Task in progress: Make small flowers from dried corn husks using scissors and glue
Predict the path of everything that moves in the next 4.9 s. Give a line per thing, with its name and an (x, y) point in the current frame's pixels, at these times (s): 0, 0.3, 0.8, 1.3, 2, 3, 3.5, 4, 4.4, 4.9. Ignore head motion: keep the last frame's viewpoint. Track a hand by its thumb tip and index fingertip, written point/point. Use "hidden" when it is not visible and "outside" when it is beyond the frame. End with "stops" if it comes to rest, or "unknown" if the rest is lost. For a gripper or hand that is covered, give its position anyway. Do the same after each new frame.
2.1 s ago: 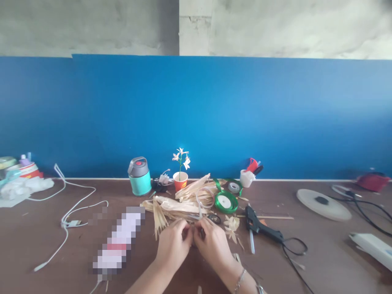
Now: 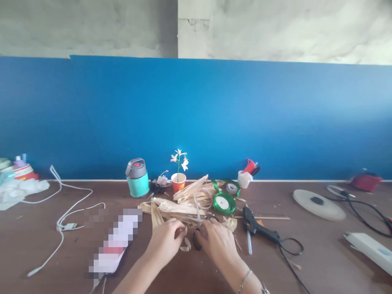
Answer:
left hand: (182, 230)/(186, 231) (199, 253)/(204, 241) (191, 233)/(195, 227) (188, 231)/(192, 227) (178, 226)/(188, 225) (166, 217)/(173, 215) (178, 226)/(188, 215) (186, 227)/(192, 228) (184, 229)/(192, 219) (185, 226)/(188, 230)
right hand: (201, 229)/(203, 230) (224, 220)/(222, 221) (223, 212)/(219, 205) (230, 211)/(225, 205) (199, 218)/(196, 222) (168, 257)/(169, 260) (190, 228)/(192, 236) (192, 226)/(195, 235) (193, 223)/(196, 233) (193, 228)/(192, 226)

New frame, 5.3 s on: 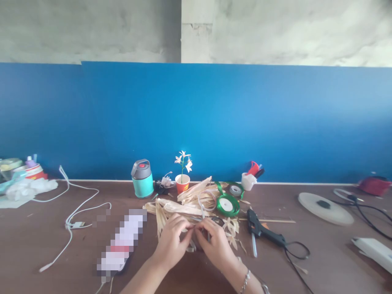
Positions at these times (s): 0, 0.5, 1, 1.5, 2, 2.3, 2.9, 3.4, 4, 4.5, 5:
small corn husk petal: (194, 227) (194, 228) (194, 228) (192, 225) (193, 225) (194, 227) (193, 224) (193, 226) (187, 233) stops
left hand: (190, 229)/(193, 232) (189, 230)/(192, 235) (189, 232)/(190, 239) (184, 224)/(186, 230) (190, 228)/(194, 232) (190, 230)/(192, 237) (187, 225)/(188, 231) (185, 226)/(187, 232) (175, 228)/(185, 228) (169, 236)/(185, 231) (172, 217)/(177, 218)
right hand: (199, 230)/(197, 236) (200, 232)/(197, 237) (201, 232)/(199, 241) (203, 227)/(201, 234) (199, 229)/(195, 234) (201, 234)/(199, 239) (203, 226)/(197, 224) (203, 227)/(200, 234) (203, 230)/(194, 232) (203, 232)/(192, 233) (206, 232)/(201, 235)

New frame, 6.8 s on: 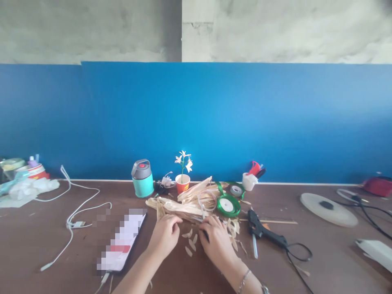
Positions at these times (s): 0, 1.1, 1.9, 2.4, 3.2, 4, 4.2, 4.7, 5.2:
small corn husk petal: (189, 252) (189, 252) (189, 252) (189, 252) (189, 252) (189, 252) (189, 252) (191, 247) (192, 243)
left hand: (174, 225)/(183, 224) (175, 214)/(177, 217) (182, 238)/(191, 235) (179, 232)/(189, 229) (189, 231)/(190, 237) (188, 229)/(189, 236) (180, 222)/(183, 228) (188, 247)/(194, 250) (189, 240)/(191, 245)
right hand: (204, 230)/(199, 235) (192, 246)/(177, 236) (202, 234)/(195, 233) (198, 237)/(188, 230) (199, 232)/(195, 236) (199, 230)/(197, 235) (203, 224)/(200, 232) (204, 228)/(195, 227) (205, 229)/(196, 228)

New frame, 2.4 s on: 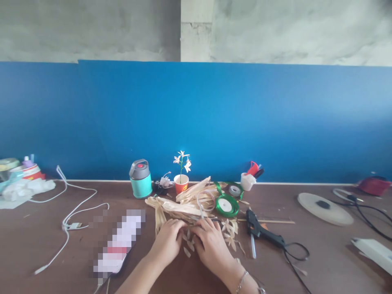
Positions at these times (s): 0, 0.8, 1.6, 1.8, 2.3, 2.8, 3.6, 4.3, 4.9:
small corn husk petal: (187, 252) (187, 252) (187, 252) (187, 252) (189, 248) (191, 243) (192, 232) stops
left hand: (178, 233)/(188, 230) (187, 231)/(189, 238) (186, 229)/(188, 236) (179, 223)/(181, 229) (187, 248)/(193, 251) (187, 241)/(189, 245) (186, 235)/(190, 233) (187, 231)/(189, 232) (184, 231)/(186, 237)
right hand: (197, 237)/(186, 230) (197, 233)/(194, 237) (198, 230)/(195, 236) (201, 225)/(199, 232) (203, 229)/(194, 228) (203, 229)/(194, 228) (196, 227)/(197, 236) (197, 230)/(195, 236) (199, 231)/(197, 237)

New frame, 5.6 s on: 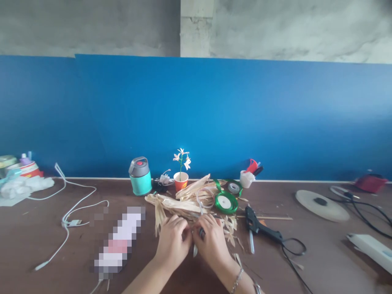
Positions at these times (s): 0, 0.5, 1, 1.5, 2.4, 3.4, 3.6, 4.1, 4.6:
left hand: (185, 229)/(188, 237) (184, 228)/(186, 235) (182, 234)/(190, 236) (183, 223)/(188, 229) (183, 225)/(188, 227) (182, 224)/(187, 225) (181, 224)/(187, 225) (181, 224)/(187, 224) (182, 220)/(186, 222)
right hand: (198, 228)/(196, 234) (204, 219)/(200, 223) (202, 222)/(196, 224) (202, 221)/(197, 223) (232, 193)/(230, 198) (228, 194)/(228, 189) (226, 195)/(227, 189) (242, 176)/(241, 176) unknown

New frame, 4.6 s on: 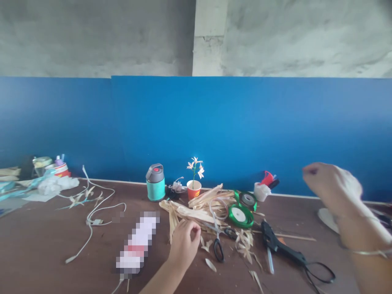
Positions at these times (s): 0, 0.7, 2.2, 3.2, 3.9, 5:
thin wire stem: hidden (169, 215) (195, 275) (178, 273) (190, 276) (180, 288)
left hand: (196, 230)/(200, 232) (171, 204)/(178, 208) (216, 246)/(214, 253) (195, 222)/(195, 223) (196, 225)/(200, 224) (194, 225)/(196, 222)

